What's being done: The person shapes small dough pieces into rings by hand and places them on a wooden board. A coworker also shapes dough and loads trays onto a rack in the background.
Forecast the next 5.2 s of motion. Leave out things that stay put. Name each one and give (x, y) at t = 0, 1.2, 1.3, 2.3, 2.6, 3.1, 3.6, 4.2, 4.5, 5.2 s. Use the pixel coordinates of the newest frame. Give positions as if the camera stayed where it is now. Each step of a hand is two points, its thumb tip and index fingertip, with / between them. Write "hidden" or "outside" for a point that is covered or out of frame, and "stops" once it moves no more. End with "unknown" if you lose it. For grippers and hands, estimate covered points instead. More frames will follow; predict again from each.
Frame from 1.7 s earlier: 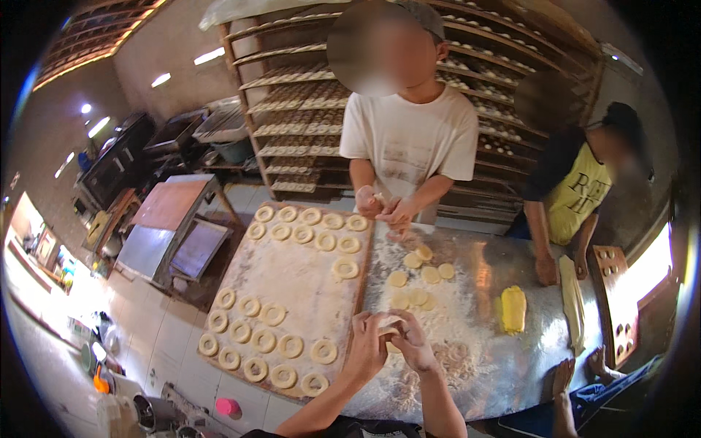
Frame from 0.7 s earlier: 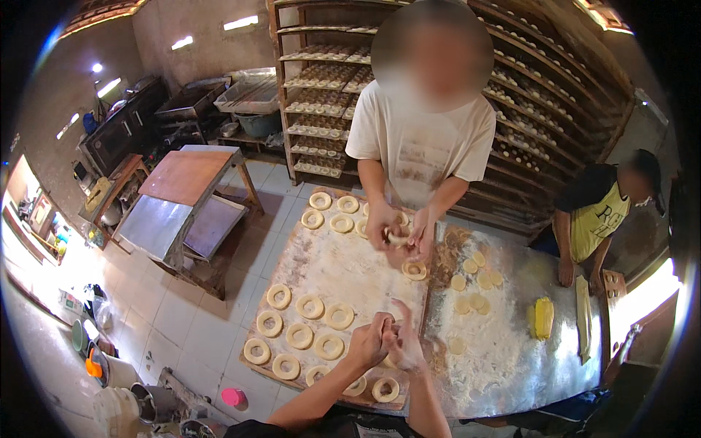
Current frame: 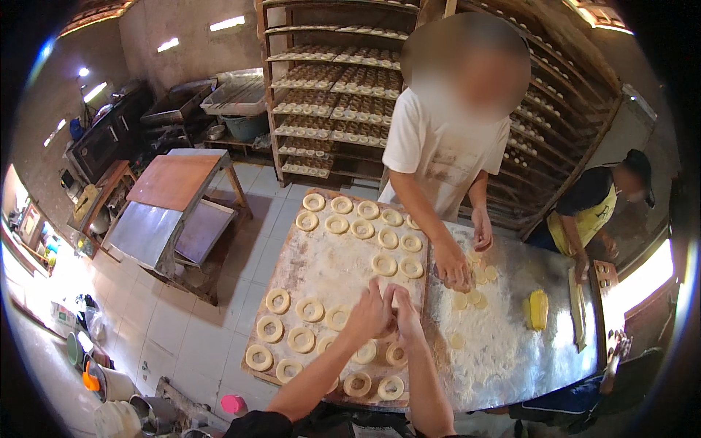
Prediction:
dough piece: (390, 308) (373, 323) stops
dough piece: (457, 341) (467, 344) (469, 343) (464, 341) (439, 326) (426, 324) (405, 321) stops
dough piece: (460, 301) (460, 301) (460, 301) (460, 301) (460, 301) (460, 301) (460, 301) (461, 299) (478, 321) (495, 338)
left hand: (394, 300)/(388, 285) (467, 349)/(460, 343) (469, 349)/(463, 343) (451, 334)/(441, 321) (435, 325)/(431, 319) (417, 309)/(411, 307) (392, 319)/(391, 299) (429, 320)/(425, 305) (462, 325)/(455, 325) (474, 341)/(477, 324)
right hand: (399, 291)/(391, 286) (464, 351)/(471, 339) (466, 350)/(473, 337) (462, 324)/(447, 313) (442, 328)/(433, 311) (435, 306)/(425, 295) (403, 330)/(427, 302) (448, 306)/(454, 301) (468, 325)/(473, 309) (490, 332)/(483, 322)

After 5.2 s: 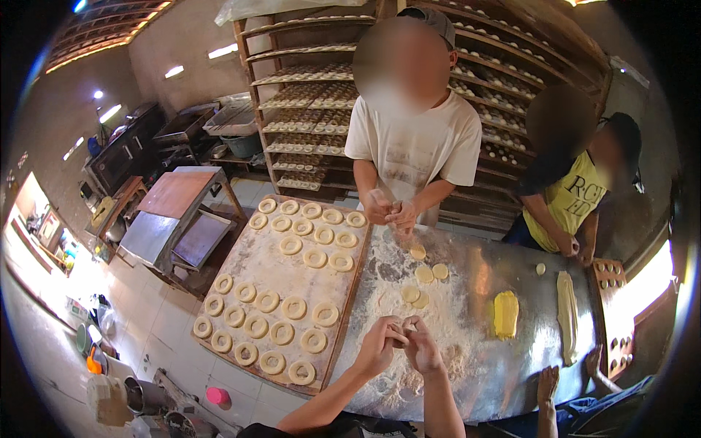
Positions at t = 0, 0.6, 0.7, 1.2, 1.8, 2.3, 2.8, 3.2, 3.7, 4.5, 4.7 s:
dough piece: (399, 334) (375, 335) (359, 328) (339, 299) (336, 284) stops
dough piece: (410, 293) (410, 293) (410, 293) (410, 293) (410, 293) (413, 295) (400, 302) (390, 307) (359, 301) (309, 276) (309, 279)
left hand: (395, 340)/(396, 320) (368, 323)/(368, 321) (361, 318)/(363, 316) (342, 287)/(342, 284) (332, 281)/(326, 263) (347, 298)/(344, 278) (396, 307)/(395, 304) (389, 312)/(390, 295) (356, 302)/(356, 289) (315, 280)/(315, 275) (314, 276)/(314, 274)
right hand: (413, 331)/(407, 320) (384, 327)/(373, 304) (386, 320)/(371, 298) (356, 285)/(354, 275) (346, 289)/(371, 271) (415, 298)/(424, 296) (401, 309)/(410, 302) (395, 303)/(406, 280) (378, 295)/(375, 281) (325, 275)/(324, 266) (324, 271)/(328, 261)

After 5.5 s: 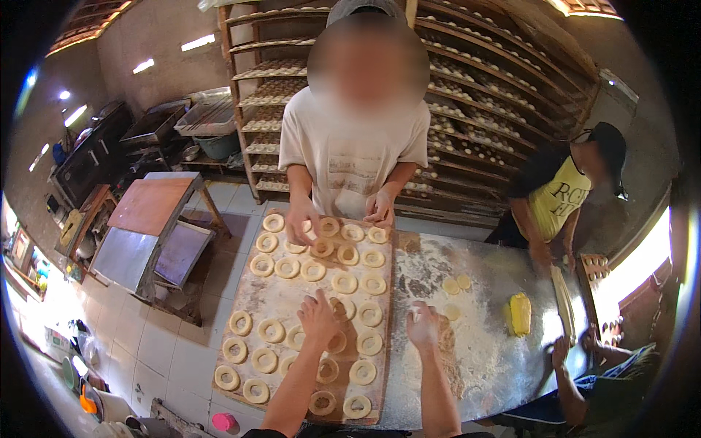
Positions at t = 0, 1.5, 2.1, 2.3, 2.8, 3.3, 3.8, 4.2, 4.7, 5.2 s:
dough piece: (451, 312) (431, 330) (362, 321) (342, 306) (318, 292) (307, 302) stops
dough piece: (463, 281) (463, 281) (463, 281) (463, 281) (463, 281) (463, 281) (459, 283) (475, 308) (471, 329) (359, 346)
left hand: (337, 317)/(320, 294) (429, 337)/(427, 316) (360, 323)/(353, 315) (337, 310)/(332, 302) (314, 288)/(313, 285) (292, 303)/(276, 291) (380, 328)/(382, 315) (446, 316)/(440, 309) (433, 321)/(436, 300) (351, 322)/(345, 314)
right hand: (410, 313)/(416, 302) (448, 329)/(437, 312) (376, 322)/(361, 306) (351, 307)/(340, 295) (323, 284)/(318, 272) (397, 307)/(404, 301) (457, 281)/(461, 275) (453, 316)/(458, 304) (459, 311)/(441, 298) (380, 312)/(356, 296)

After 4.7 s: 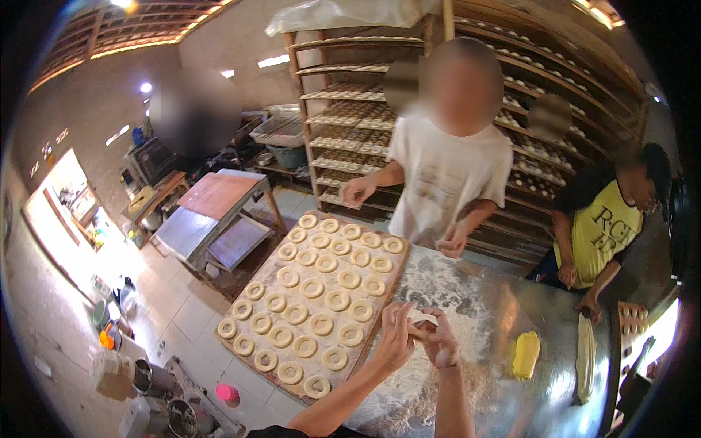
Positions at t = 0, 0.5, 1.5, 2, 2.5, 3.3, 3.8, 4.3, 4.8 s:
dough piece: (416, 330) (300, 300) (235, 235) (239, 246) (226, 234) (238, 262) (238, 262) hidden hidden
dough piece: hidden hidden hidden hidden hidden hidden (301, 370) (302, 371) (407, 370)
dough piece: hidden hidden hidden hidden hidden hidden (324, 380) (329, 382) (437, 382)
left hand: (409, 328)/(412, 306) (331, 304)/(331, 298) (274, 250)/(277, 251) (285, 291)/(296, 283) (276, 289)/(286, 277) (228, 379)/(226, 373) (294, 382)/(287, 370) (316, 376)/(315, 370) (406, 366)/(413, 359)
right hand: (435, 323)/(425, 308) (351, 298)/(343, 284) (278, 253)/(293, 251) (301, 281)/(318, 261) (308, 283)/(327, 264) (401, 407)/(410, 394) (347, 404)/(350, 397) (343, 385)/(350, 377) (442, 381)/(448, 376)

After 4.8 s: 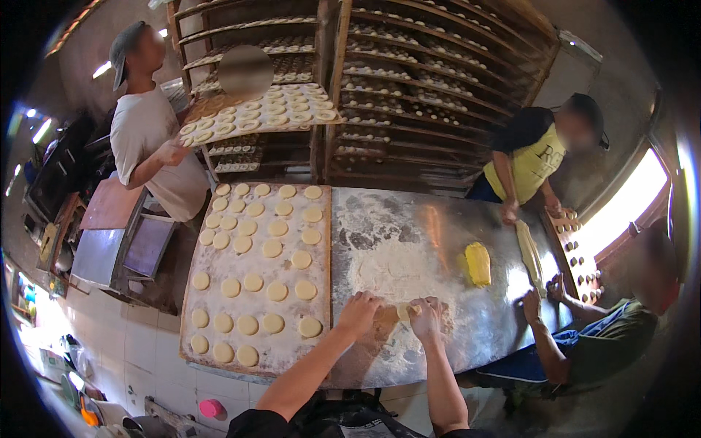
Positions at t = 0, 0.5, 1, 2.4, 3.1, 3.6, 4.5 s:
dough piece: (273, 323) (247, 324) (375, 291) stops
dough piece: (310, 326) (312, 323) (417, 285) stops
dough piece: (248, 355) (248, 355) (248, 355) (250, 358) (397, 330) stops
dough piece: (248, 324) (248, 324) (248, 324) (250, 327) (430, 298) (416, 309) (353, 361)
left hand: (375, 308)/(378, 299) (274, 333)/(273, 319) (372, 294)/(376, 279) (250, 357)/(239, 358) (398, 331)/(396, 321) (416, 314)/(410, 310) (343, 361)/(339, 346)
right hand: (412, 310)/(415, 303) (304, 338)/(307, 324) (418, 287)/(418, 278) (247, 333)/(248, 321) (430, 297)/(435, 287) (418, 315)/(424, 299) (359, 340)/(344, 327)

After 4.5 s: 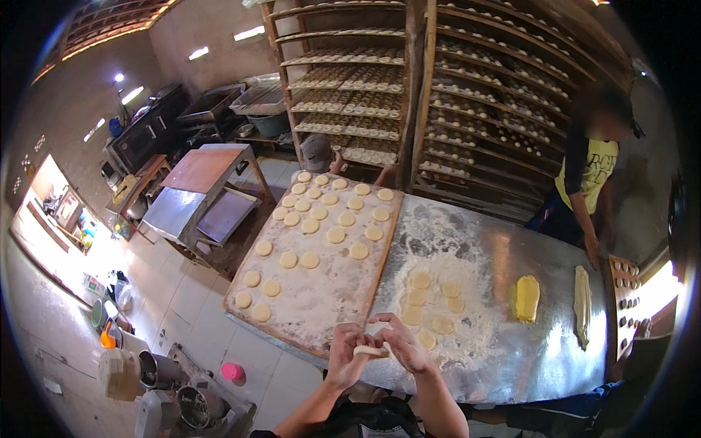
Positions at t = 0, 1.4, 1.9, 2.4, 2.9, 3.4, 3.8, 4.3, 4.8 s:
dough piece: (426, 339) (426, 339) (426, 339) (427, 340) (409, 336) (387, 340) (370, 325) (366, 309) (352, 316)
dough piece: (371, 350) (322, 332) (332, 339) stops
left hand: (362, 346)/(363, 331) (339, 330)/(342, 325) (338, 315)/(331, 301) (384, 339)/(383, 327) (406, 341)/(410, 324) (379, 328)/(378, 314) (363, 310)/(363, 305) (356, 302)/(356, 297) (354, 288)/(345, 270)
right hand: (383, 331)/(376, 317) (335, 340)/(352, 318) (370, 331)/(398, 323) (424, 344)/(433, 339) (415, 335)/(427, 310) (389, 327)/(389, 305) (374, 313)/(373, 293) (386, 305)/(369, 286) (366, 302)/(394, 288)

